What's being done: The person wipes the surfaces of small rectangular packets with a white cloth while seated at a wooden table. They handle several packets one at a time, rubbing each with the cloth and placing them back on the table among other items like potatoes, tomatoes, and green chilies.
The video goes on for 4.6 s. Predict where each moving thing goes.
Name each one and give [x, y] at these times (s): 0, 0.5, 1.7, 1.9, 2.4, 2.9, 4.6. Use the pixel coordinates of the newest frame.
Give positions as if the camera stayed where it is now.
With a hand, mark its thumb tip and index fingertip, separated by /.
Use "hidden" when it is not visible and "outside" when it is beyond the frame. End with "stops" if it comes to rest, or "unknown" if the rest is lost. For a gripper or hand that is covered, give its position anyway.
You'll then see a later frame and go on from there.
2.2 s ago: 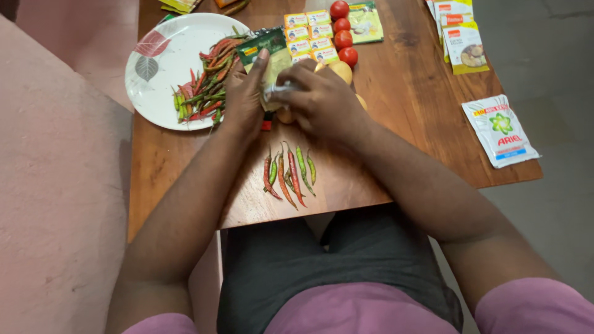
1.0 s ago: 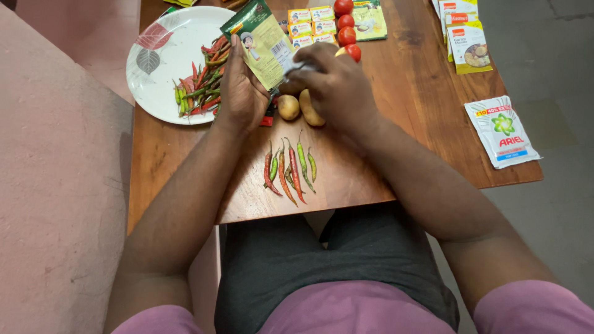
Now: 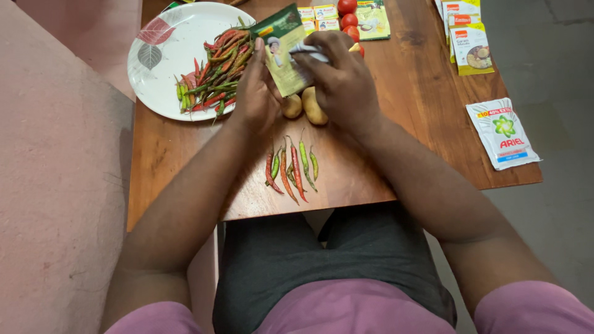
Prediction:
white cloth: [308, 52] [298, 50] [279, 84] [280, 86] [279, 100] [308, 103] [424, 43]
green and yellow ginger garlic packet: [284, 51] [294, 72] [279, 59] [276, 55] [263, 53] [254, 68] [399, 28]
left hand: [253, 45]/[291, 43] [273, 49]/[302, 54] [249, 47]/[277, 47] [245, 45]/[272, 43] [228, 40]/[264, 31] [228, 40]/[255, 47] [246, 54]/[267, 54]
right hand: [302, 70]/[292, 57] [303, 71]/[291, 52] [294, 100]/[279, 84] [292, 101]/[277, 86] [289, 113]/[284, 106] [270, 119]/[286, 81] outside/[408, 4]

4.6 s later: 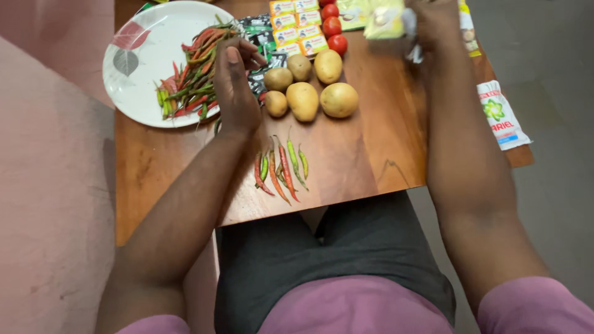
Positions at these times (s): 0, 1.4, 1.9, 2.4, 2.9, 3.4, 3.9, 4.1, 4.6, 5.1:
white cloth: [411, 35] [383, 5] outside [385, 7] [308, 24] [280, 32] [272, 37] [285, 31] [276, 44] [283, 68]
green and yellow ginger garlic packet: [385, 20] [367, 40] stops
green and yellow ginger garlic packet: hidden outside outside outside [300, 54] [288, 66] [283, 63] [286, 61] [279, 59] [279, 60]
left hand: [231, 54]/[253, 53] outside outside outside [295, 46]/[299, 22] [276, 61]/[275, 34] [238, 46]/[283, 28] [237, 47]/[281, 24] [228, 41]/[279, 22] [263, 43]/[277, 34]
right hand: outside outside outside outside [322, 43]/[317, 13] [292, 58]/[273, 40] [295, 59]/[276, 45] [300, 54]/[281, 40] [299, 60]/[277, 48] [301, 76]/[291, 75]

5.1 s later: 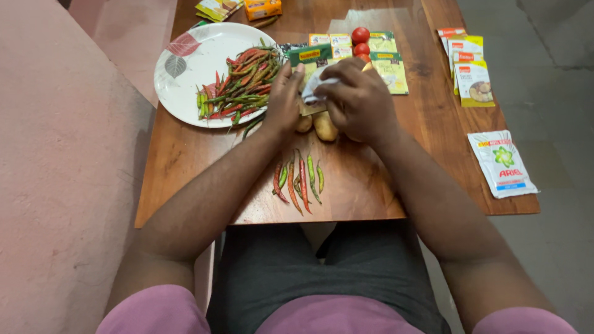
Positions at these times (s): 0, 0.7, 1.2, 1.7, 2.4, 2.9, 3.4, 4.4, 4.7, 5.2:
white cloth: [316, 85] [321, 90] [316, 89] [311, 102] [316, 90] [321, 82] [329, 64] [318, 74] [325, 68] [320, 89]
green and yellow ginger garlic packet: [311, 79] [306, 70] [300, 64] [303, 72] [300, 71] [307, 74] [317, 78] [319, 89] stops
left hand: [299, 63]/[312, 57] [287, 59]/[301, 57] [280, 60]/[296, 57] [283, 62]/[298, 64] [278, 62]/[298, 57] [286, 65]/[307, 63] [293, 67]/[320, 66] [286, 66]/[327, 66] stops
right hand: [330, 95]/[322, 92] [331, 100]/[323, 96] [328, 102]/[317, 97] [320, 108]/[315, 105] [326, 104]/[319, 100] [328, 96]/[321, 90] [333, 82]/[322, 70] [328, 90]/[318, 78] [338, 84]/[325, 71] [333, 97]/[322, 90]

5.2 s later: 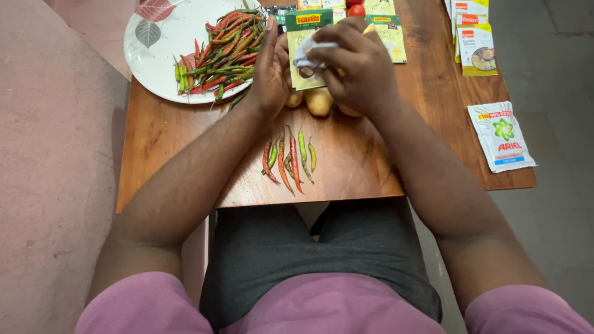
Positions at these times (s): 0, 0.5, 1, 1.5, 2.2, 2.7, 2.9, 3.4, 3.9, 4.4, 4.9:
white cloth: [312, 53] [311, 63] [320, 59] [321, 60] [328, 51] [325, 43] [335, 43] [325, 50] [341, 33] [328, 50] [326, 44]
green and yellow ginger garlic packet: [310, 49] [309, 45] [312, 43] [313, 43] [318, 39] [313, 35] [315, 44] [317, 36] [316, 41] [320, 42] [316, 36]
left hand: [267, 24]/[317, 30] [285, 30]/[315, 33] [287, 32]/[312, 34] [289, 32]/[312, 32] [291, 22]/[320, 21] [293, 30]/[319, 27] [288, 25]/[316, 26] [290, 19]/[318, 19] stops
right hand: [327, 63]/[315, 54] [326, 67]/[320, 68] [336, 60]/[330, 60] [338, 60]/[330, 59] [341, 50]/[338, 49] [336, 49]/[337, 47] [340, 52]/[339, 43] [338, 48]/[336, 42] [337, 43]/[340, 35] [337, 55]/[336, 42] [335, 52]/[335, 40]

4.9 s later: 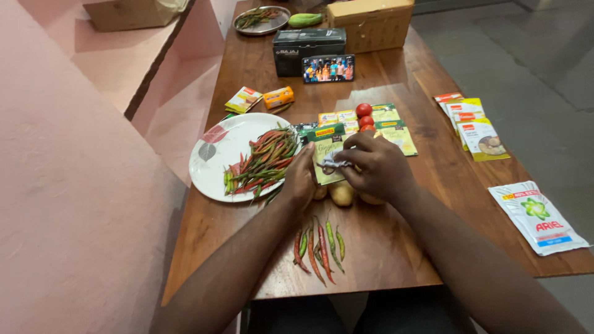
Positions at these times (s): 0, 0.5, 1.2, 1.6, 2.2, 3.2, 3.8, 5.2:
white cloth: [334, 161] [344, 146] [336, 143] [332, 143] [337, 145] [326, 173] [322, 165] [349, 135]
green and yellow ginger garlic packet: [329, 153] [332, 156] [333, 159] [335, 161] [334, 159] [324, 151] [315, 143] [328, 153]
left hand: [310, 145]/[331, 145] [310, 146]/[331, 144] [304, 143]/[335, 144] [303, 142]/[337, 141] [299, 142]/[335, 139] [308, 144]/[323, 142] [299, 139]/[312, 131] [311, 142]/[331, 130]
right hand: [341, 165]/[340, 159] [346, 158]/[341, 149] [342, 157]/[331, 143] [343, 155]/[331, 142] [342, 157]/[333, 146] [339, 172]/[331, 167] [332, 181]/[319, 165] [359, 146]/[352, 123]

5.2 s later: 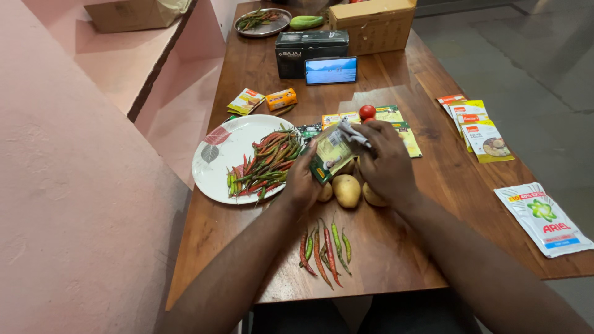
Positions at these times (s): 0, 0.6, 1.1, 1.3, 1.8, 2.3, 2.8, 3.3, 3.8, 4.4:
white cloth: [354, 135] [328, 160] [323, 174] [325, 171] [348, 143] [358, 140] [336, 165] [325, 175] [357, 137] [341, 159]
right hand: [364, 147]/[357, 124] [340, 174]/[327, 154] [334, 186]/[319, 168] [335, 182]/[323, 162] [352, 156]/[348, 136] [360, 149]/[357, 131] [340, 169]/[334, 151] [332, 183]/[321, 164] [362, 149]/[359, 129] [347, 166]/[340, 149]

